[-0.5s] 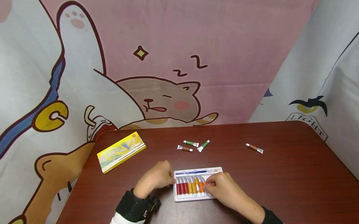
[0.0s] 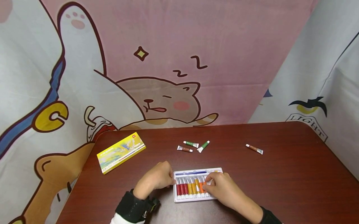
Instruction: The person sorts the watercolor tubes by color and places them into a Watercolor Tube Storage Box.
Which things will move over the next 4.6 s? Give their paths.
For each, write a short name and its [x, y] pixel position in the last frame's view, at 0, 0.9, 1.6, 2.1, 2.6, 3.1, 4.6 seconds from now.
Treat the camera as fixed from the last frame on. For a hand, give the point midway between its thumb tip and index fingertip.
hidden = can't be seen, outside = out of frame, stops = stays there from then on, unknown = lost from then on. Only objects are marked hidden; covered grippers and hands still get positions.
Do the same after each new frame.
right hand: [203, 189] [207, 193] [207, 194] [207, 194] [208, 194] [207, 193] [254, 152]

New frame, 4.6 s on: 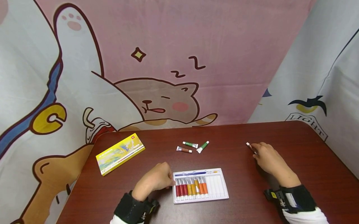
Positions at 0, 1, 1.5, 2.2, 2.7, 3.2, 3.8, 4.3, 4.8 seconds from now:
light brown paint tube: [252, 149] [249, 152] [247, 159] [236, 159] [221, 166] [211, 180] [209, 184] stops
right hand: [254, 152] [249, 158] [250, 165] [237, 165] [221, 172] [210, 187] [206, 190] [211, 195] [211, 195]

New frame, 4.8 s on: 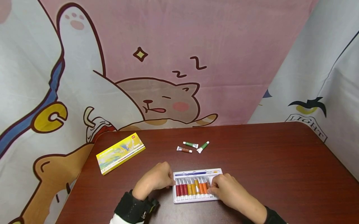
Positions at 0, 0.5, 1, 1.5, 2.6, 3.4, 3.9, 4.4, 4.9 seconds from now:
dark brown paint tube: [185, 149] [185, 149] [185, 149] [185, 149] [183, 149] [184, 154] [192, 151] [205, 158] [212, 176]
right hand: [211, 195] [211, 195] [211, 195] [206, 186] [185, 154] [186, 157] [192, 155] [205, 163] [210, 180]

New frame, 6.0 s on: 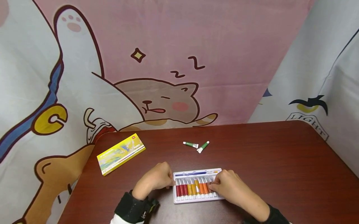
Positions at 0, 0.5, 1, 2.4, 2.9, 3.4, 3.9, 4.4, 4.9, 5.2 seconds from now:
green paint tube: [204, 147] [204, 147] [204, 147] [204, 147] [202, 148] [205, 148] [210, 145] [214, 157] [216, 170] [217, 174]
right hand: [213, 191] [214, 194] [214, 194] [205, 167] [203, 148] [207, 151] [211, 150] [216, 163] [217, 176] [218, 181]

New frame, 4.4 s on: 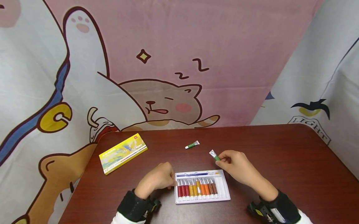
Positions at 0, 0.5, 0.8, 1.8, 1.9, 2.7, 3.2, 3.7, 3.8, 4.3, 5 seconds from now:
green paint tube: [217, 157] [218, 171] [219, 175] [217, 185] stops
right hand: [218, 164] [219, 177] [220, 182] [217, 194] [218, 193] [220, 195] [221, 195] [220, 196] [220, 195] [220, 196] [200, 157]

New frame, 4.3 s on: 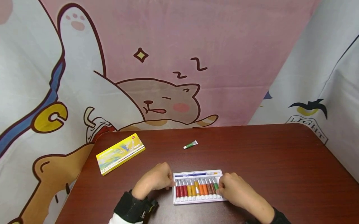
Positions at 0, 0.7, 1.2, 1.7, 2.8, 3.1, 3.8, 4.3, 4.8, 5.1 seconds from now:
green paint tube: [191, 145] [191, 145] [189, 147] [206, 151] [213, 151] [216, 155] [221, 186] stops
right hand: [219, 196] [199, 157] [189, 150] [205, 151] [214, 154] [217, 159] [222, 190] [221, 190] [224, 194] [223, 193]

